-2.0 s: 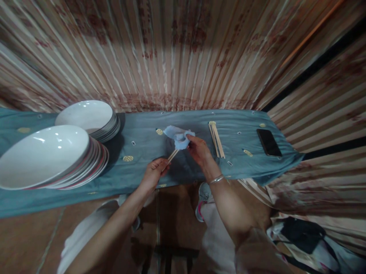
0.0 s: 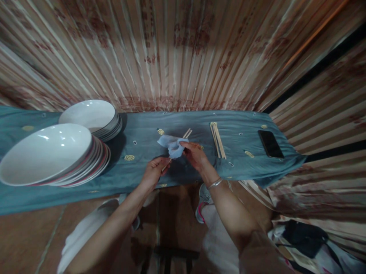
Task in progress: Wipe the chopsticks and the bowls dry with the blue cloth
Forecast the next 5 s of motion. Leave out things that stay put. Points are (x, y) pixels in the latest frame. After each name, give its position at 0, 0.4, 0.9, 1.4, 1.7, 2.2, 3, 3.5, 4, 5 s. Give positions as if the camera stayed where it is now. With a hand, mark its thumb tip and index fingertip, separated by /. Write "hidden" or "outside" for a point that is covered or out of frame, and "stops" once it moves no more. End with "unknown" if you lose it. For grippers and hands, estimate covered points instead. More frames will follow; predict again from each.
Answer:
blue cloth: (173, 145) (183, 137) (170, 149) (172, 147) (181, 140) (175, 143) (176, 143) (174, 146) (169, 153) (166, 184)
pair of wooden chopsticks: (177, 148) (177, 153) (176, 147) (177, 147) (176, 153) (176, 152) (176, 153) (177, 150) (178, 145) (161, 162)
left hand: (172, 159)/(170, 164) (173, 161)/(172, 165) (170, 160)/(167, 164) (171, 160)/(168, 163) (173, 160)/(171, 164) (171, 160)/(171, 164) (173, 161)/(169, 165) (173, 161)/(170, 165) (171, 160)/(169, 161) (162, 154)/(161, 155)
right hand: (180, 142)/(181, 144) (191, 136)/(191, 137) (175, 147)/(175, 147) (177, 145)/(178, 145) (188, 137)/(188, 138) (182, 141)/(182, 143) (183, 141)/(184, 143) (180, 144)/(181, 145) (175, 149)/(175, 150) (167, 174)/(168, 176)

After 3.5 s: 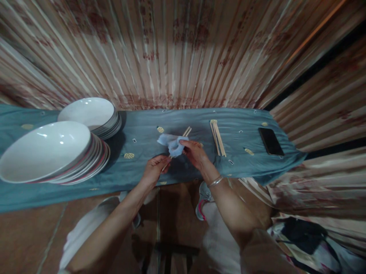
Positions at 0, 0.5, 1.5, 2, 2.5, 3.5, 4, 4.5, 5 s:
blue cloth: (173, 144) (168, 150) (165, 181) (166, 190) (165, 185) (167, 191) (166, 186) (166, 185) (168, 191)
pair of wooden chopsticks: (177, 148) (178, 143) (161, 159) (157, 161) (160, 161) (157, 161) (161, 163) (163, 164) (159, 163)
left hand: (173, 159)/(170, 163) (170, 158)/(169, 159) (161, 151)/(161, 152) (154, 149)/(153, 150) (161, 153)/(160, 154) (154, 149)/(150, 154) (163, 153)/(156, 160) (164, 154)/(158, 160) (156, 149)/(154, 149)
right hand: (179, 141)/(180, 143) (175, 147)/(175, 148) (167, 172)/(168, 173) (167, 181)/(168, 183) (166, 177)/(169, 178) (168, 185)/(167, 185) (166, 180)/(167, 180) (166, 178)/(167, 179) (168, 186)/(167, 186)

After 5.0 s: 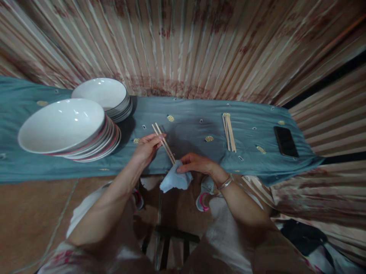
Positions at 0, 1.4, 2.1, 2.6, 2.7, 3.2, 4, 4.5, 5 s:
blue cloth: (176, 178) (174, 168) (180, 177) (192, 167) (195, 169) (199, 178) (238, 159) (241, 158) (242, 159)
pair of wooden chopsticks: (168, 150) (176, 155) (168, 148) (167, 146) (169, 147) (182, 149) (233, 129) (234, 130) (231, 131)
left hand: (167, 136)/(165, 136) (176, 142)/(174, 143) (164, 133)/(161, 135) (164, 133)/(161, 135) (167, 135)/(164, 136) (183, 137)/(177, 140) (195, 150)/(193, 146) (200, 159)/(204, 153) (204, 161)/(210, 155)
right hand: (177, 173)/(175, 173) (176, 161)/(177, 162) (180, 171)/(179, 172) (192, 161)/(185, 158) (191, 157)/(186, 156) (184, 165)/(187, 168) (233, 142)/(234, 146) (234, 141)/(236, 144) (233, 140)/(237, 143)

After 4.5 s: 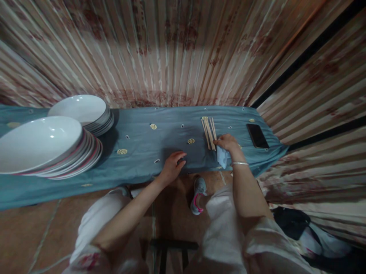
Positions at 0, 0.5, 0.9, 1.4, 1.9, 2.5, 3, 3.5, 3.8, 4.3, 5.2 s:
blue cloth: (222, 156) (223, 157) (213, 161) (174, 159) (125, 156) (106, 153) (98, 154) (161, 159) (171, 160) (186, 135) (159, 143)
white bowl: (38, 145) (38, 145) (38, 145) (38, 145) (38, 145) (41, 147) (30, 139) (133, 135) (146, 140) (155, 146) (159, 146)
left hand: (184, 162)/(188, 156) (188, 163)/(193, 157) (184, 166)/(189, 160) (159, 155)/(161, 148) (133, 151)/(135, 149) (118, 151)/(117, 149) (114, 147)/(118, 150) (114, 142)/(134, 142) (128, 145)/(144, 142) (147, 155)/(150, 154) (151, 152)/(150, 143)
right hand: (214, 141)/(217, 144) (213, 141)/(218, 143) (204, 144)/(207, 148) (167, 142)/(167, 141) (100, 136)/(110, 141) (80, 136)/(91, 142) (75, 127)/(90, 133) (155, 134)/(166, 140) (164, 140)/(174, 145) (192, 123)/(191, 123) (154, 154)/(152, 158)

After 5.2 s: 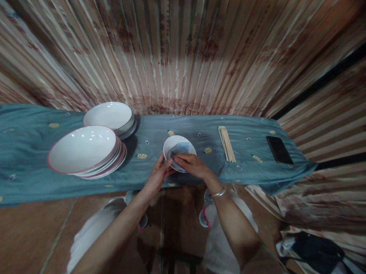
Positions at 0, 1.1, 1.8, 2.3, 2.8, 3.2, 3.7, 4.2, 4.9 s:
blue cloth: (180, 150) (187, 141) (181, 157) (175, 149) (187, 148) (196, 160) (187, 176) (176, 171) (182, 149)
right hand: (174, 160)/(172, 164) (186, 149)/(182, 150) (178, 167)/(174, 166) (175, 146)/(174, 142) (190, 143)/(189, 141) (195, 154)/(193, 153) (181, 171)/(178, 171) (171, 163)/(174, 162) (183, 141)/(184, 143)

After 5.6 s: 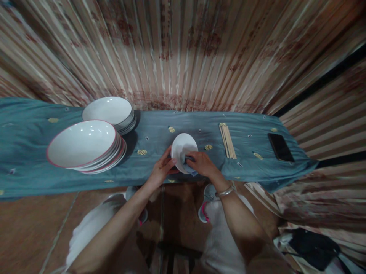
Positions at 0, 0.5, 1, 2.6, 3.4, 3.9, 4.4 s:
blue cloth: (189, 165) (181, 156) (189, 144) (174, 160) (187, 146) (175, 145) (177, 163)
right hand: (187, 160)/(184, 158) (178, 157)/(173, 151) (186, 155)/(179, 148) (174, 154)/(175, 152) (191, 136)/(192, 139) (175, 143)/(177, 141) (176, 162)/(173, 162)

